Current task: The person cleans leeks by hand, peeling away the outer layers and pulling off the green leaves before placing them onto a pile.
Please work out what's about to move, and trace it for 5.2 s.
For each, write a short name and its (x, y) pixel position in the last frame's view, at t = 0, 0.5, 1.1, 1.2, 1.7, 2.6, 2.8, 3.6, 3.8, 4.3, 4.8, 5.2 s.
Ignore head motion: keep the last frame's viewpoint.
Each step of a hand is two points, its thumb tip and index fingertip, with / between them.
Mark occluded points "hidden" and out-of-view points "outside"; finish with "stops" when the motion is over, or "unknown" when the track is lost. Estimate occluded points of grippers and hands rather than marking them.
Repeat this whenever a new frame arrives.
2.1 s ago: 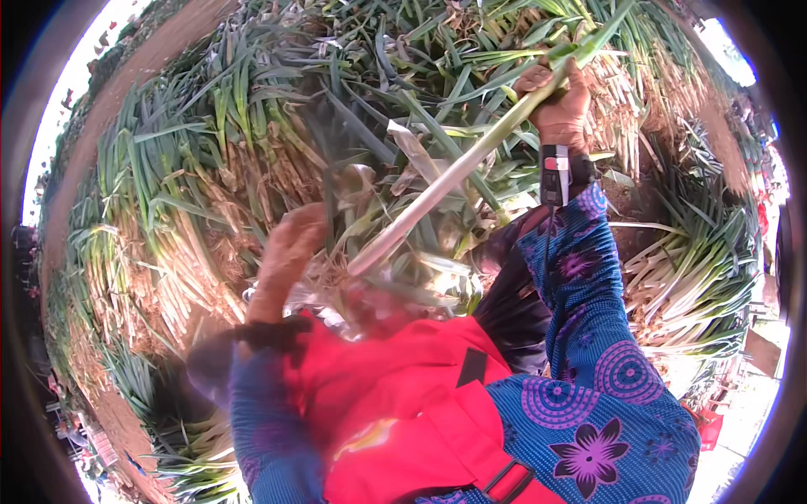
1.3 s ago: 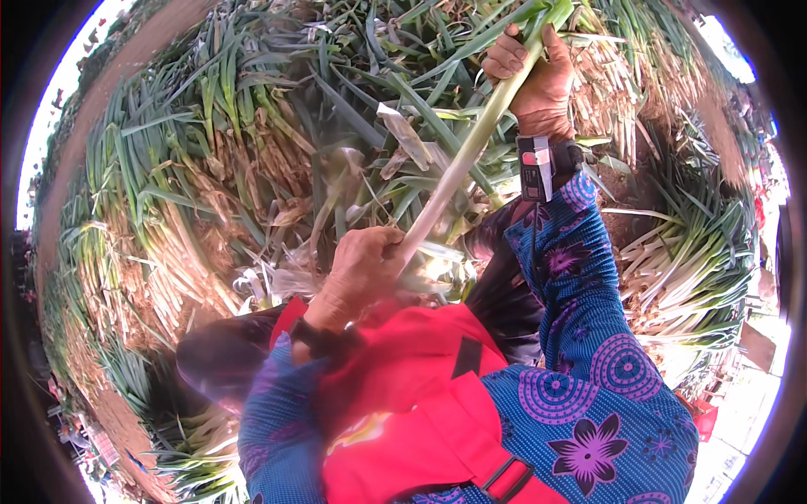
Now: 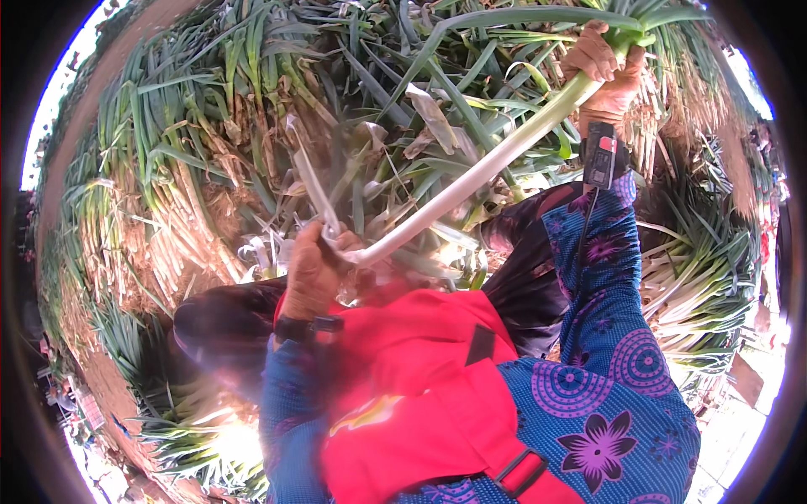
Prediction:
leek with long white stalk: (504, 154) (474, 131) (480, 140) (479, 139) (466, 126) (330, 148) (225, 225) (157, 444) (178, 433) (268, 481) hidden hidden
left hand: (320, 218)/(332, 221) (319, 191)/(330, 178) (377, 251)/(369, 239) (372, 246)/(365, 235) (350, 235)/(343, 227) (275, 342)/(280, 333) (265, 405)/(269, 391) (289, 439)/(289, 425) (293, 462)/(295, 449) (301, 458)/(305, 459) (142, 368)/(130, 357) (176, 182)/(176, 171)
right hand: (647, 53)/(605, 28) (601, 47)/(585, 48) (582, 38)/(571, 48) (581, 40)/(570, 48) (572, 48)/(558, 56) (455, 10)/(407, 5) outside/(256, 21) unknown

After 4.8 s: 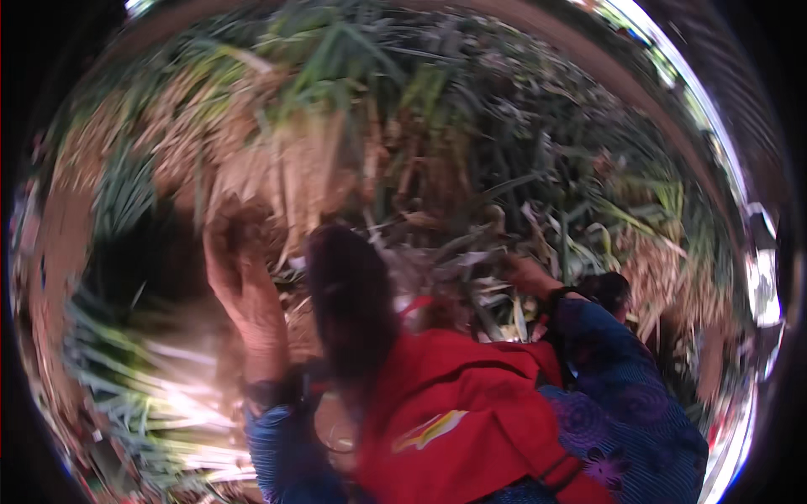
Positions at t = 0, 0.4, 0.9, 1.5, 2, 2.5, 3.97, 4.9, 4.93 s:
leek with long curved stalk: hidden (480, 148) (480, 148) (479, 136) (498, 150) (574, 214) (635, 262) (647, 255) (645, 256)
left hand: (248, 231)/(239, 205) (424, 129)/(423, 122) (436, 133)/(435, 128) (454, 151)/(454, 149) (460, 165)/(461, 162) (505, 221)/(497, 215) (553, 219)/(534, 212) (605, 233)/(604, 237) (605, 233)/(604, 238)
right hand: (504, 278)/(500, 267) (478, 216)/(472, 217) (494, 220)/(491, 220) (474, 185)/(468, 187) (496, 205)/(489, 212) (570, 292)/(547, 289) (582, 317)/(565, 305) (639, 205)/(625, 197) (638, 206)/(624, 199)

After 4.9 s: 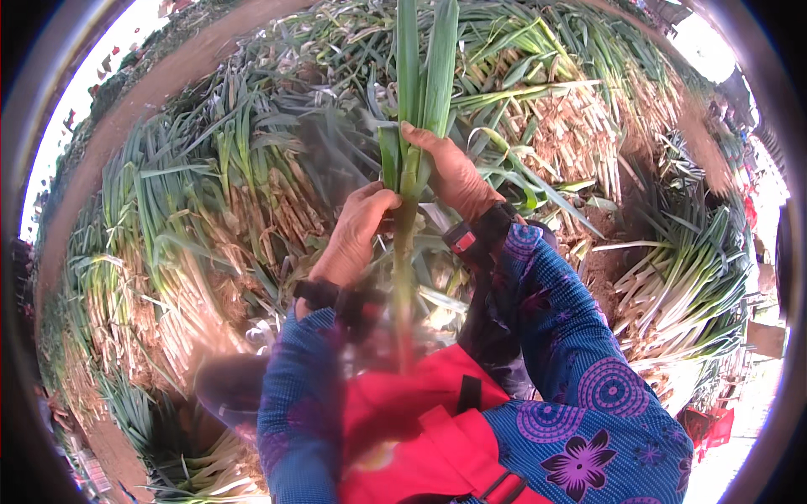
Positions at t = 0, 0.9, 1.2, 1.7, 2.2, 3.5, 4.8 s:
leek with long curved stalk: (406, 220) (421, 237) (409, 250) (421, 240) (426, 243) (444, 233) (446, 197)
left hand: (395, 196)/(408, 194) (415, 206)/(425, 192) (403, 222)/(412, 207) (403, 228)/(421, 228) (423, 245)/(433, 253) (435, 263)/(428, 247) (421, 237)/(418, 210)
right hand: (410, 127)/(395, 132) (440, 128)/(428, 128) (409, 157)/(410, 165) (436, 133)/(410, 149) (450, 127)/(412, 160) (467, 117)/(431, 133) (529, 115)/(514, 124)

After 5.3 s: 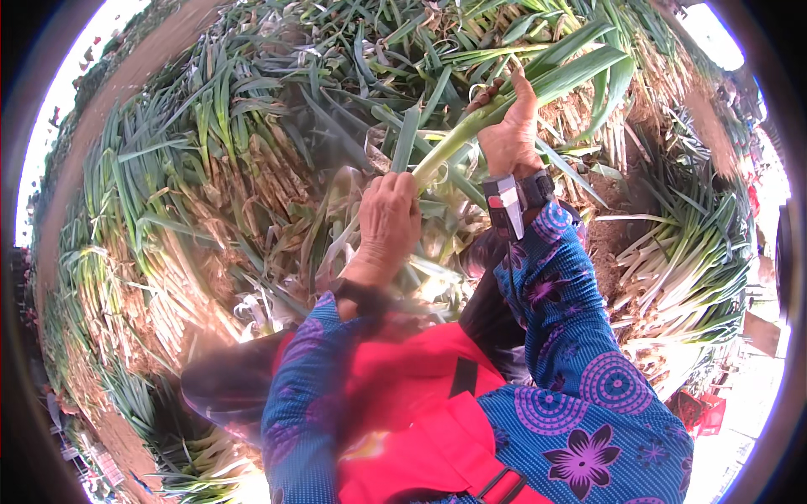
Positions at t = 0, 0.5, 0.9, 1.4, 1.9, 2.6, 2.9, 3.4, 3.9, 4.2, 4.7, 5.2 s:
leek with long curved stalk: (431, 161) (429, 185) (421, 199) (413, 176) (430, 170) (434, 181) (443, 188) (422, 185) (419, 188) (424, 192) (430, 206) (430, 201)
left hand: (410, 198)/(406, 191) (427, 235)/(431, 230) (422, 272)/(426, 270) (275, 290)/(277, 280) (332, 218)/(325, 197) (388, 243)/(388, 236) (404, 270)/(399, 262) (303, 255)/(301, 252) (318, 284)/(313, 253) (368, 291)/(372, 284) (370, 305)/(384, 302) (363, 288)/(378, 288)
right hand: (516, 71)/(504, 82) (504, 91)/(493, 109) (509, 93)/(494, 101) (564, 94)/(554, 104) (558, 85)/(538, 89) (552, 64)/(521, 63) (542, 60)/(509, 61) (522, 72)/(508, 83) (533, 66)/(514, 72) (539, 57)/(514, 61) (542, 55)/(514, 53) (560, 57)/(530, 46)

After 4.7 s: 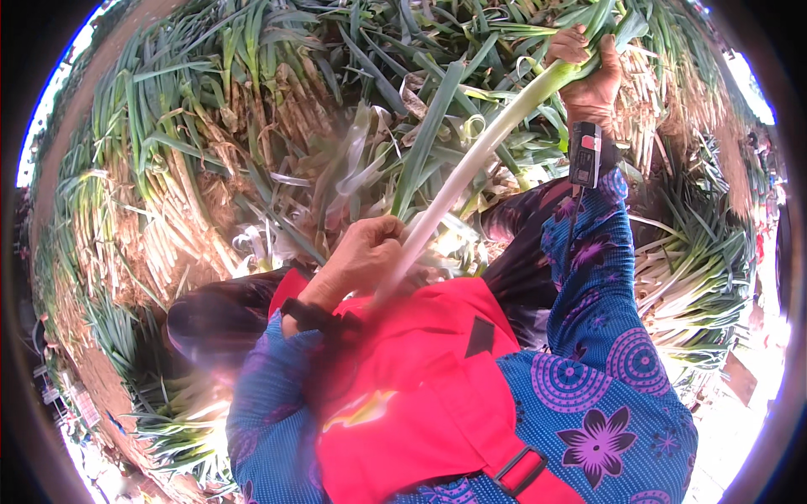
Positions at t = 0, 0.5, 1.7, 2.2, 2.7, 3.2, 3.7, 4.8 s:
leek with long curved stalk: (479, 151) (482, 145) (495, 141) (468, 97) (483, 111) (488, 120) (482, 120) (467, 116)
left hand: (392, 245)/(406, 245) (387, 226)/(402, 229) (245, 211)/(253, 211) (358, 190)/(363, 186) (356, 197)/(348, 177) (371, 219)/(363, 197) (372, 224)/(358, 205) (269, 221)/(266, 207)
right hand: (613, 43)/(586, 32) (631, 49)/(605, 31) (661, 76)/(642, 64) (651, 87)/(636, 77) (657, 81)/(634, 64) (656, 80)/(632, 58) (635, 65)/(614, 58) (615, 66)/(600, 67)

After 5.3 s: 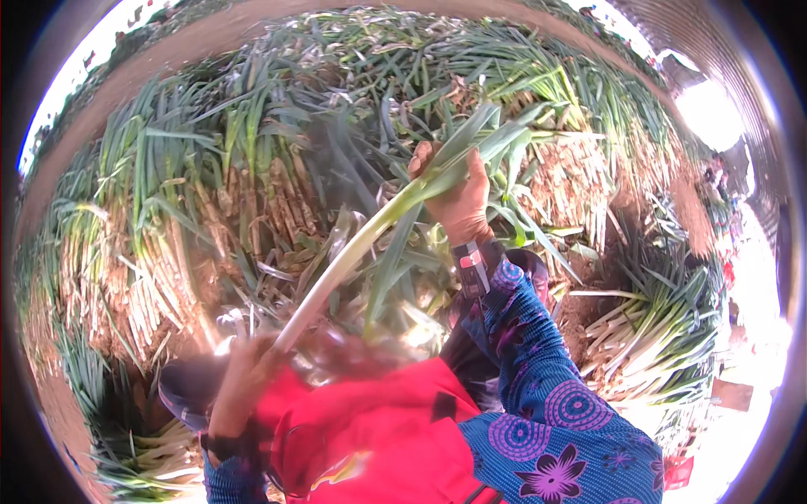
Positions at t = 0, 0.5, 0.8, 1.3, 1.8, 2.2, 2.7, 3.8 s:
leek with long curved stalk: (368, 234) (214, 384) (168, 443) outside hidden hidden hidden hidden
left hand: (278, 349)/(281, 349) (256, 483)/(251, 473) outside outside (142, 344)/(137, 327) (198, 238)/(198, 233) (214, 218)/(218, 211) (238, 232)/(240, 228)
right hand: (482, 147)/(441, 143) (265, 78)/(218, 89) unknown

